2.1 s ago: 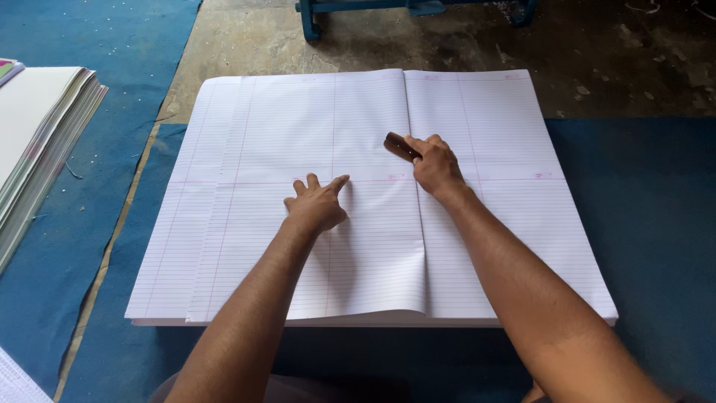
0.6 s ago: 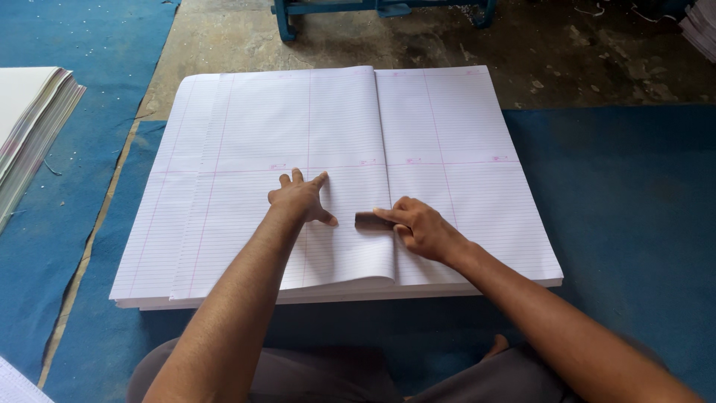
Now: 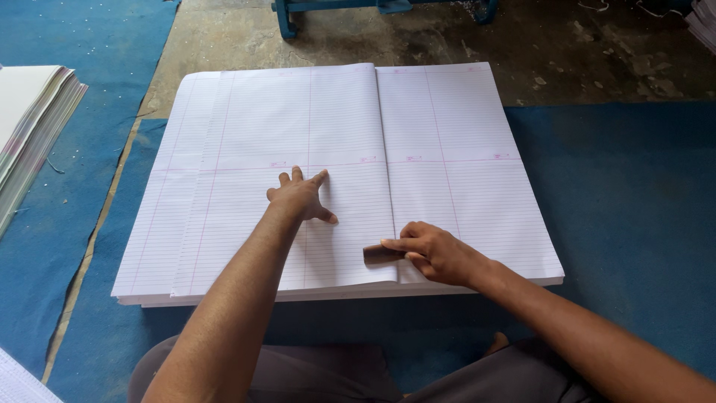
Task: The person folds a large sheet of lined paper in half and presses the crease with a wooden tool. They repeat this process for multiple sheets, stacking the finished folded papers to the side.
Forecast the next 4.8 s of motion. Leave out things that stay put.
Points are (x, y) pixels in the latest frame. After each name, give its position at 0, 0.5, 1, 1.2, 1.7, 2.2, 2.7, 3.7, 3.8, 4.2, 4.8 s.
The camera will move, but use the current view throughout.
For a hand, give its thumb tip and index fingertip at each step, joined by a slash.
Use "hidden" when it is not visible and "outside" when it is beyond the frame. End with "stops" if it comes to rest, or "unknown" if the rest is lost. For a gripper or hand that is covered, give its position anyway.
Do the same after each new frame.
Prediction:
wooden creasing tool: (394, 253) (403, 272) (417, 247) (442, 210) (503, 195) (507, 199) (505, 205) stops
large folded lined paper sheet: (293, 175) (293, 175) (293, 175) (293, 175) (293, 175) (293, 175) (293, 175) (321, 168) (334, 168) (377, 168) (383, 170)
left hand: (338, 225)/(325, 172) (338, 224)/(326, 172) (339, 224)/(327, 171) (339, 224)/(327, 172) (337, 224)/(326, 173) (333, 221)/(318, 176) (216, 189)/(198, 184) (228, 193)/(220, 191) (241, 191)/(232, 191) (289, 191)/(276, 191) (293, 193)/(280, 189)
right hand: (406, 260)/(381, 243) (416, 278)/(387, 262) (425, 256)/(401, 234) (447, 221)/(438, 194) (501, 202)/(506, 182) (488, 204)/(495, 181) (411, 185)/(417, 172) (404, 169)/(404, 167) (415, 166)/(415, 165) (450, 161)/(448, 160) (408, 152)/(425, 145)

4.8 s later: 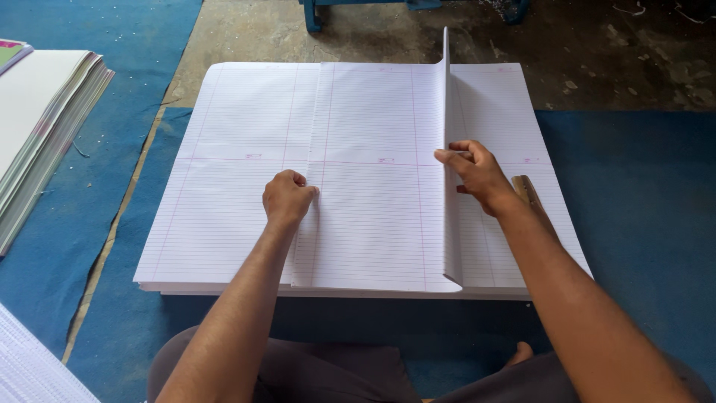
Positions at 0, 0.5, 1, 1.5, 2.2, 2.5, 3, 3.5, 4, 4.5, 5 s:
large folded lined paper sheet: (408, 171) (389, 168) (373, 172) (358, 171) (353, 171) stops
left hand: (316, 191)/(303, 186) (309, 192)/(304, 186) (306, 192)/(305, 184) (314, 184)/(305, 185) (312, 186)/(305, 184) (313, 184)/(305, 187) (314, 182)/(307, 188) (310, 184)/(304, 187) (305, 184)/(308, 164) (344, 194)/(323, 192) (350, 208)/(329, 184)
right hand: (438, 154)/(453, 147) (430, 183)/(411, 170) (397, 190)/(412, 163) (369, 194)/(385, 164) (356, 194)/(374, 166) (351, 199)/(372, 167) (347, 204)/(370, 169) (347, 204)/(369, 170) (346, 204)/(368, 169) (370, 179)/(385, 156) (460, 181)/(470, 158)

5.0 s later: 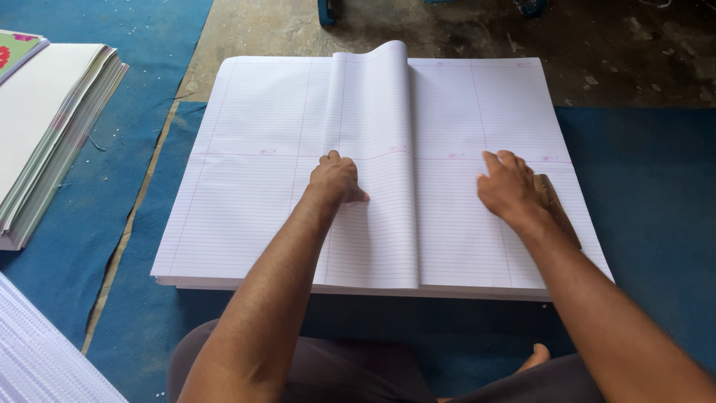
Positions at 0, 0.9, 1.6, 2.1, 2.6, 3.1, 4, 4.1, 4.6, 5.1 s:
wooden creasing tool: (557, 210) (556, 213) (462, 177) (414, 186) (420, 193) (420, 193) (421, 187) (421, 186) stops
left hand: (368, 203)/(346, 178) (366, 202)/(350, 164) (365, 204)/(350, 164) (365, 204)/(357, 157) stops
right hand: (480, 177)/(490, 153) (539, 211)/(560, 195) (463, 183)/(462, 181) (426, 193)/(402, 166) (425, 198)/(406, 177) (424, 198)/(405, 177) (422, 191)/(405, 171) (422, 189)/(404, 170) (420, 187)/(403, 168) (418, 185)/(412, 167)

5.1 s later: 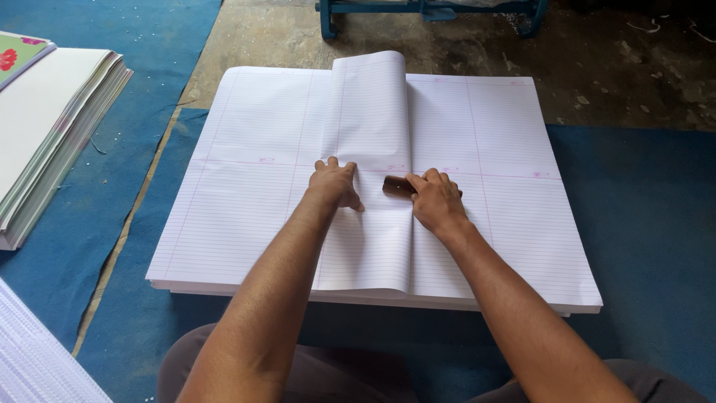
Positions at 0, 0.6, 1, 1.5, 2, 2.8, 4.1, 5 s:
wooden creasing tool: (415, 189) (413, 177) (411, 168) (410, 156) (410, 144) (408, 124) (408, 98) (416, 86)
left hand: (363, 214)/(353, 167) (360, 214)/(350, 170) (358, 212)/(358, 162) (356, 210)/(358, 154) (358, 210)/(363, 150) (358, 212)/(364, 151) (357, 218)/(366, 154) (357, 218)/(364, 159)
right hand: (414, 193)/(409, 176) (413, 180)/(408, 164) (410, 172)/(405, 156) (409, 160)/(405, 145) (408, 150)/(405, 132) (407, 130)/(404, 112) (408, 105)/(411, 86) (415, 86)/(422, 78)

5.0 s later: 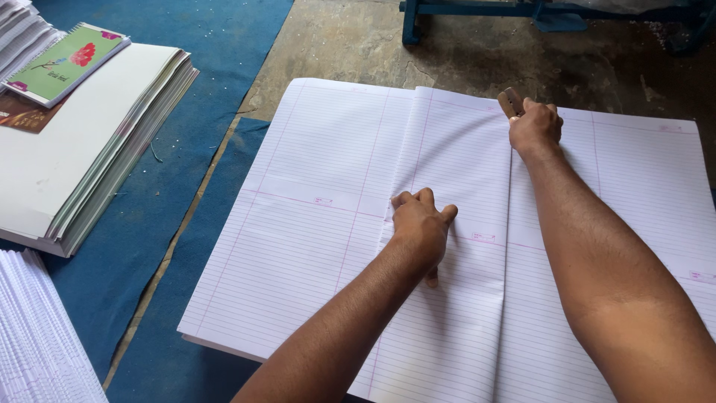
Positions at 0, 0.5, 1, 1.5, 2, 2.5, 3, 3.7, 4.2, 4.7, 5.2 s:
wooden creasing tool: (518, 113) (516, 129) (515, 158) (512, 177) (510, 197) (517, 221) (518, 241) (517, 262) (512, 275) (512, 283) (514, 303)
left hand: (429, 293)/(445, 211) (429, 291)/(446, 208) (428, 287)/(445, 205) (431, 282)/(437, 221) (427, 276)/(446, 224) (432, 276)/(441, 235) (460, 303)/(444, 231) (459, 316)/(445, 231) (459, 314)/(442, 232) unknown
right hand: (517, 113)/(528, 103) (508, 137)/(523, 114) (509, 168)/(519, 143) (508, 187)/(518, 161) (506, 208)/(512, 180) (513, 232)/(516, 202) (513, 251)/(513, 223) (516, 274)/(511, 241) (512, 288)/(507, 255) (515, 300)/(507, 264) (513, 318)/(504, 282)

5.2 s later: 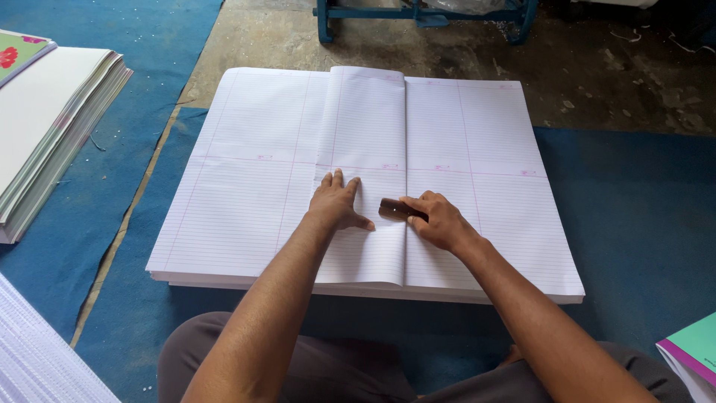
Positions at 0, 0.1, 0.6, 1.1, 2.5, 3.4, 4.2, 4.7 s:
wooden creasing tool: (409, 213) (409, 215) (410, 225) (411, 231) (409, 257) (421, 266) (576, 209) (577, 246)
right hand: (409, 222)/(402, 201) (408, 224)/(401, 202) (413, 233)/(404, 211) (413, 240)/(401, 219) (417, 265)/(397, 245) (427, 274)/(407, 254) (578, 209)/(576, 187) (575, 246)/(581, 233)

